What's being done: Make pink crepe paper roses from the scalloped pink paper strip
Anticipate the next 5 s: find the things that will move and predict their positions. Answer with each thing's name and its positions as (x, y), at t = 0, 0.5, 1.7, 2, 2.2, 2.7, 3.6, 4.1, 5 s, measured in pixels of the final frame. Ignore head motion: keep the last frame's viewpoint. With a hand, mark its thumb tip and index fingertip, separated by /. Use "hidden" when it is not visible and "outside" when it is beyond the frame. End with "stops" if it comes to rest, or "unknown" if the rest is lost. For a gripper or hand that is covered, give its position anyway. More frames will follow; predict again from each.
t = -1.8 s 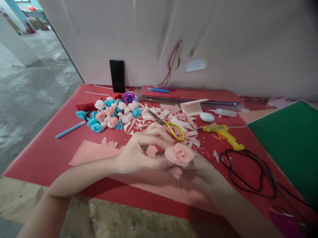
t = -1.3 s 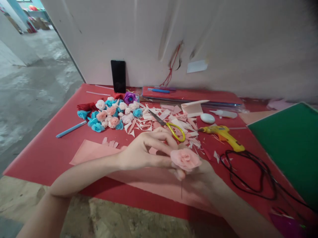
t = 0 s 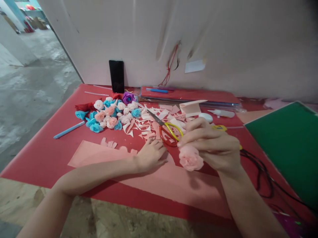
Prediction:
pink crepe paper rose on wire stem: (191, 159) (204, 160) (168, 147) (167, 145) (167, 144) (168, 143) (215, 158) (202, 144) (195, 152)
pink crepe paper petal: (168, 159) hidden (168, 158) (168, 158) (168, 157) (170, 153) (176, 140) (180, 133) (185, 138)
left hand: (168, 159)/(167, 155) (169, 151)/(171, 147) (171, 155)/(171, 150) (171, 158)/(168, 157) (173, 154)/(173, 148) (173, 151)/(172, 146) (169, 129)/(173, 131) (184, 143)/(186, 131) (176, 146)/(198, 147)
right hand: (191, 149)/(181, 153) (194, 150)/(187, 148) (173, 148)/(170, 152) (172, 147)/(171, 152) (172, 146)/(171, 151) (174, 144)/(171, 149) (203, 145)/(194, 147) (185, 139)/(179, 141) (180, 141)/(178, 146)

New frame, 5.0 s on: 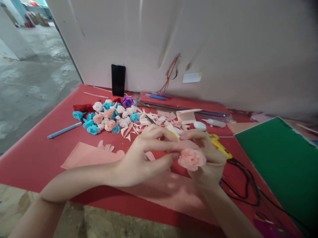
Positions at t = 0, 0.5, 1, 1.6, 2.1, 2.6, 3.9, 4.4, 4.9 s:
pink crepe paper rose on wire stem: (192, 159) (191, 159) (189, 161) (185, 151) (181, 144) (188, 137) (179, 142) (179, 148) (170, 156)
pink crepe paper petal: (183, 145) (184, 144) (185, 145) (175, 138) (175, 132) (177, 141) (168, 139) (166, 142) hidden
left hand: (175, 152)/(196, 155) (175, 152)/(196, 158) (175, 153)/(200, 164) (184, 156)/(189, 153) (183, 147)/(182, 149) (173, 140)/(171, 136) (176, 149)/(170, 145) (181, 155)/(163, 135) (180, 167)/(182, 135)
right hand: (178, 148)/(177, 153) (180, 149)/(184, 164) (176, 149)/(176, 158) (173, 149)/(184, 136) (174, 145)/(182, 139) (183, 146)/(178, 149) (168, 153)/(173, 149) (171, 155)/(176, 155) (179, 163)/(176, 168)

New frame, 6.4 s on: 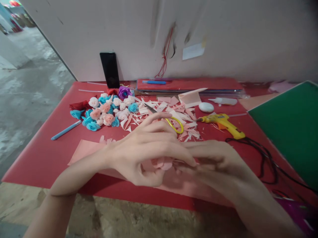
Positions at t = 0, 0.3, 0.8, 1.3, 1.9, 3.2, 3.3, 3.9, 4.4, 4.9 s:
pink crepe paper rose on wire stem: (162, 162) (159, 153) (160, 146) (171, 142) (170, 147) (171, 174) (172, 175) (174, 176) (178, 174) (203, 132)
left hand: (162, 160)/(189, 167) (164, 155)/(187, 153) (168, 151)/(183, 138) (175, 153)/(190, 119) (175, 149)/(190, 142) (175, 166)/(168, 167) (177, 168)/(169, 168) (178, 167)/(171, 171) (180, 158)/(175, 166) (175, 130)/(185, 139)

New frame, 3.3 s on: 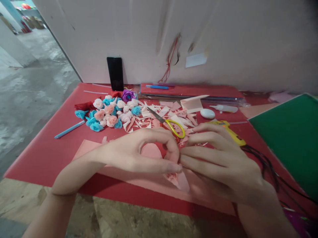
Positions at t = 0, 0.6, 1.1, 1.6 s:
pink crepe paper rose on wire stem: (176, 177) (178, 178) (182, 176) (207, 137)
left hand: (181, 170)/(173, 170) (182, 169)/(176, 173) (184, 161)/(179, 169) (180, 134)/(190, 142)
right hand: (189, 158)/(177, 166) (189, 157)/(178, 167) (187, 157)/(178, 166) (202, 141)/(192, 155)

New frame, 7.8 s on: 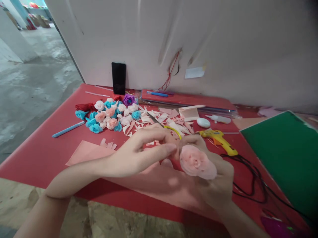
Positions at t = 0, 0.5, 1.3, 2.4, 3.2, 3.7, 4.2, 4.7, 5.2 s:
pink crepe paper rose on wire stem: (196, 161) (187, 158) (175, 157) (170, 161) (164, 163) (163, 163) (169, 161) (177, 159) (176, 174)
left hand: (174, 143)/(172, 162) (173, 140)/(164, 157) (174, 158)/(197, 141) (172, 159)/(191, 147) (169, 161)/(186, 151) (168, 159)/(180, 150) (159, 137)/(178, 139) (155, 156)/(198, 142) (170, 165)/(196, 156)
right hand: (178, 157)/(181, 171) (184, 150)/(176, 153) (183, 158)/(177, 159) (179, 167)/(172, 167) (178, 169)/(169, 167) (176, 168)/(163, 169) unknown

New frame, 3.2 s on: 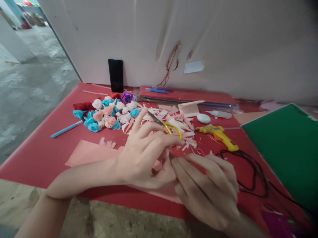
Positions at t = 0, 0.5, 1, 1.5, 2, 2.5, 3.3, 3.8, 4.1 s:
pink crepe paper rose on wire stem: (162, 161) (161, 160) (168, 159) (175, 156) (174, 172) (182, 185) (189, 184) (186, 178) (193, 166)
left hand: (168, 159)/(184, 148) (166, 157)/(179, 147) (156, 134)/(176, 136) (152, 154)/(196, 139) (167, 162)/(194, 153) (184, 169)/(197, 165) (186, 163)/(212, 171) (185, 155)/(204, 159) (181, 145)/(189, 147)

